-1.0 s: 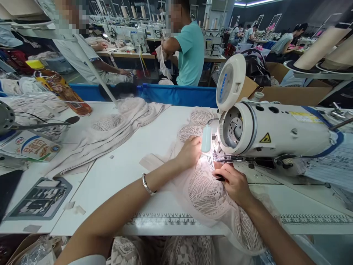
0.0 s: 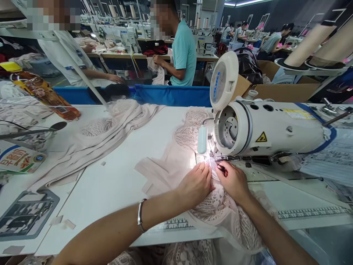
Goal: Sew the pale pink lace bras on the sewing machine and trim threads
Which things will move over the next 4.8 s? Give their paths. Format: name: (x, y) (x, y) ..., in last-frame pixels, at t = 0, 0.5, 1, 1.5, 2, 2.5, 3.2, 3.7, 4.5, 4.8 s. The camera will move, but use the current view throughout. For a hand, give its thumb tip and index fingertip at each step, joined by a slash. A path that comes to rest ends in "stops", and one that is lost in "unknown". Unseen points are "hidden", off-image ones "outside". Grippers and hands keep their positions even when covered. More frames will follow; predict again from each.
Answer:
pale pink lace bra: (215, 200) (216, 203) (216, 204) (215, 204) (216, 203) (215, 203) (214, 193) (216, 193) (218, 187) (217, 186)
small dark thread snips: (222, 169) (220, 173) (217, 177) (217, 176) (217, 175) (217, 174) (215, 170) (231, 193) (223, 178) (223, 177)
left hand: (216, 186)/(212, 168) (218, 187)/(214, 169) (216, 187)/(213, 175) (215, 187)/(213, 172) (216, 187)/(213, 167) (216, 185)/(213, 167) (204, 175)/(207, 178) (209, 183)/(209, 183) (217, 188)/(206, 187) (216, 191)/(211, 178)
right hand: (217, 167)/(220, 172) (221, 171)/(218, 172) (220, 173)/(212, 165) (221, 173)/(212, 164) (223, 174)/(213, 163) (224, 174)/(212, 163) (221, 169)/(213, 167) (228, 188)/(228, 191) (229, 178)/(214, 164) (227, 175)/(214, 165)

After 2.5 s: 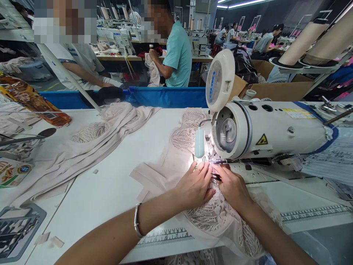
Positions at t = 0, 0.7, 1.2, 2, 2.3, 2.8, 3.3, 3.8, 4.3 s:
pale pink lace bra: (216, 208) (214, 197) (216, 197) (218, 191) (217, 190) (217, 189) (216, 187) (217, 188) (216, 182)
small dark thread snips: (216, 177) (214, 173) (232, 196) (223, 181) (223, 180) (225, 178) (224, 175) (232, 187) (227, 177)
left hand: (216, 189)/(212, 169) (203, 179)/(207, 181) (208, 188)/(209, 187) (217, 193)/(206, 191) (216, 196)/(210, 182) (216, 193)/(210, 178) (214, 187)/(205, 176) (215, 189)/(207, 180) (215, 187)/(208, 173)
right hand: (224, 177)/(211, 165) (220, 172)/(212, 169) (228, 191)/(229, 195) (229, 181)/(213, 166) (226, 177)/(213, 168) (225, 176)/(211, 167) (225, 173)/(211, 167) (240, 185)/(218, 171) (236, 174)/(213, 165)

